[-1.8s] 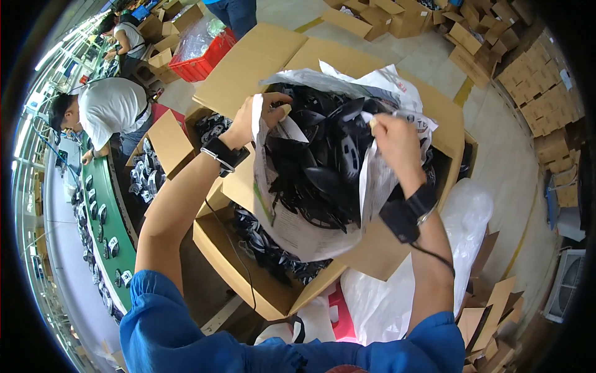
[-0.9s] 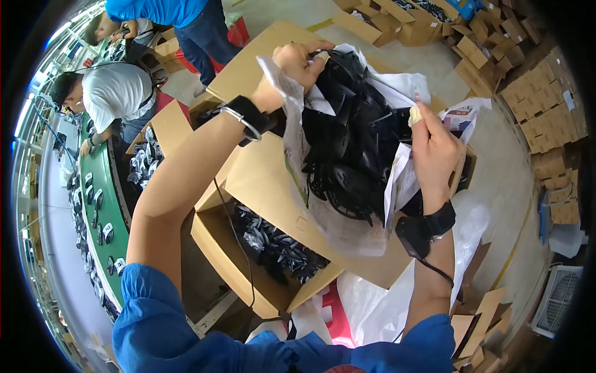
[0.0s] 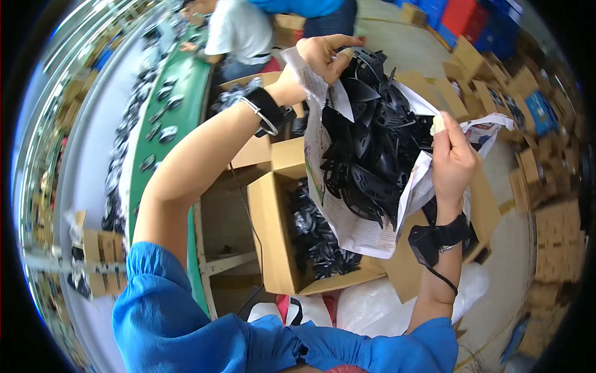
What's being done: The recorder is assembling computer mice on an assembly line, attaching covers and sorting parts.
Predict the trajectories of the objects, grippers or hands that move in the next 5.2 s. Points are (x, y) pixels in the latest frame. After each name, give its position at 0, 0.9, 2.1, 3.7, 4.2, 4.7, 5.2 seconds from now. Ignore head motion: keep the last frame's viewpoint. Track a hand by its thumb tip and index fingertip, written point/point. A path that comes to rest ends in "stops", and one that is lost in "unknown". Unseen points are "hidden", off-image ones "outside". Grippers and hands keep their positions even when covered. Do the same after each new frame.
newspaper sheet: (368, 224) hidden outside outside (211, 361) (221, 360) outside
bunch of black plastic mouse covers: (372, 140) outside (126, 359) (141, 368) stops

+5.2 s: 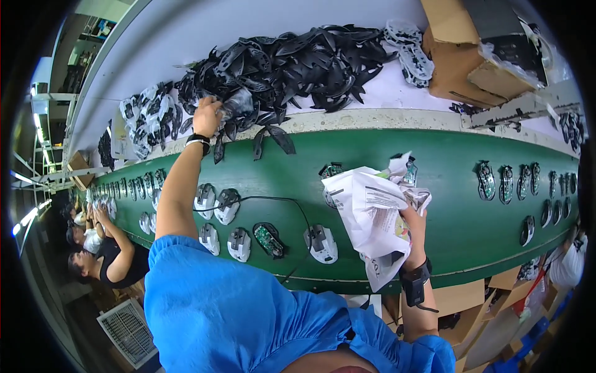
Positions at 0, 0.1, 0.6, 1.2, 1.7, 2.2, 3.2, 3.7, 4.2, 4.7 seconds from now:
newspaper sheet: (374, 216) (380, 221) (385, 237) (367, 215) (362, 214) (399, 224) (438, 370) outside outside outside
small clear plastic wrapper: (237, 104) (234, 95) (212, 44) (193, 68) (169, 50) (377, 249) hidden hidden hidden hidden
left hand: (218, 114)/(220, 102) (214, 104)/(213, 96) (190, 41)/(185, 41) (172, 70)/(173, 69) (154, 62)/(151, 62) (336, 275)/(344, 277) (432, 365)/(429, 371) (406, 370)/(406, 372) outside (411, 362)/(408, 369)
right hand: (401, 199)/(398, 192) (406, 203)/(403, 195) (408, 219)/(404, 210) (391, 203)/(395, 193) (383, 205)/(391, 193) (408, 212)/(392, 199) (440, 355)/(444, 352) (412, 360)/(417, 363) (361, 372)/(365, 372) (347, 358)/(352, 358)

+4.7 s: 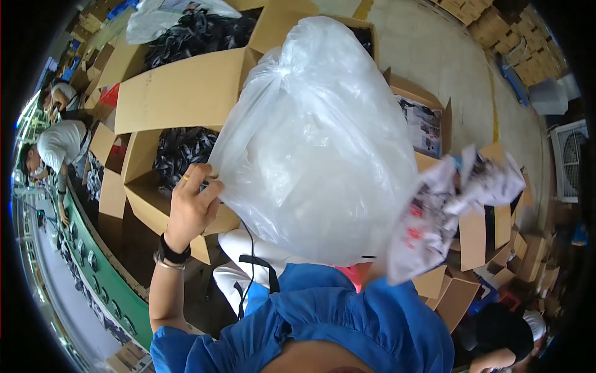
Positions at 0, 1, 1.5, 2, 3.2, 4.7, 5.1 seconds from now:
newspaper sheet: (442, 210) hidden hidden hidden (305, 120) hidden hidden
large translucent white plastic bag: (317, 154) (324, 163) (305, 170) (331, 147) (327, 143) hidden hidden
left hand: (216, 198)/(221, 188) (249, 198)/(251, 191) (193, 244)/(189, 235) (212, 243)/(210, 236) (248, 182)/(245, 160) (302, 296)/(301, 293) (310, 330)/(310, 328)
right hand: (355, 218)/(353, 201) (284, 225)/(267, 216) (281, 124)/(283, 114) (316, 161)/(317, 145) (300, 175)/(301, 152) (159, 331)/(155, 340) (169, 342)/(157, 350)

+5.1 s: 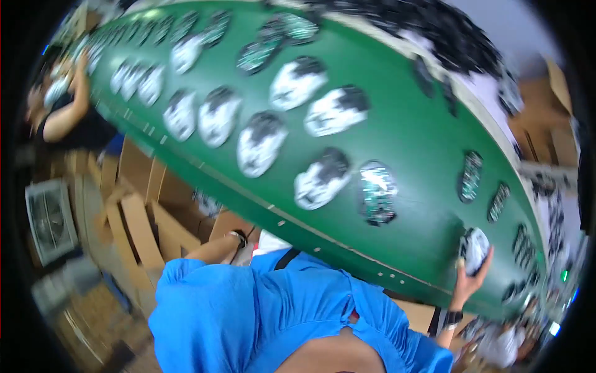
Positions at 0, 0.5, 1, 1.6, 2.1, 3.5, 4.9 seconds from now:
pair of white and black mouse shells: (474, 250) (185, 220) (222, 183) hidden hidden hidden hidden
white and black mouse shell: (322, 179) (322, 179) (322, 179) (322, 179) (322, 179) (322, 179) (346, 171)
left hand: (271, 223)/(272, 219) (178, 236)/(197, 205) (209, 182)/(218, 177) (203, 250)/(202, 246) (254, 198)/(262, 168) (325, 9)/outside (343, 191)/(344, 151)
right hand: (462, 262)/(492, 247) (206, 233)/(187, 208) (258, 259)/(248, 234) (361, 233)/(363, 214) (442, 130)/(463, 118) (479, 38)/(486, 38) (390, 161)/(392, 156)

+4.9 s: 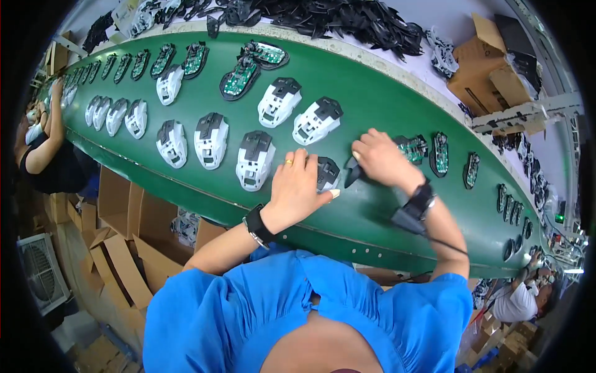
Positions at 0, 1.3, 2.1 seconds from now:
white and black mouse shell: (321, 174) (289, 166) (291, 228)
black plastic side cover: (353, 173) (317, 167) (305, 242)
left hand: (323, 193)/(316, 157) (285, 139)/(299, 131) (281, 264)/(298, 205)
right hand: (358, 156)/(359, 152) (306, 181)/(310, 163) (313, 255)/(307, 192)

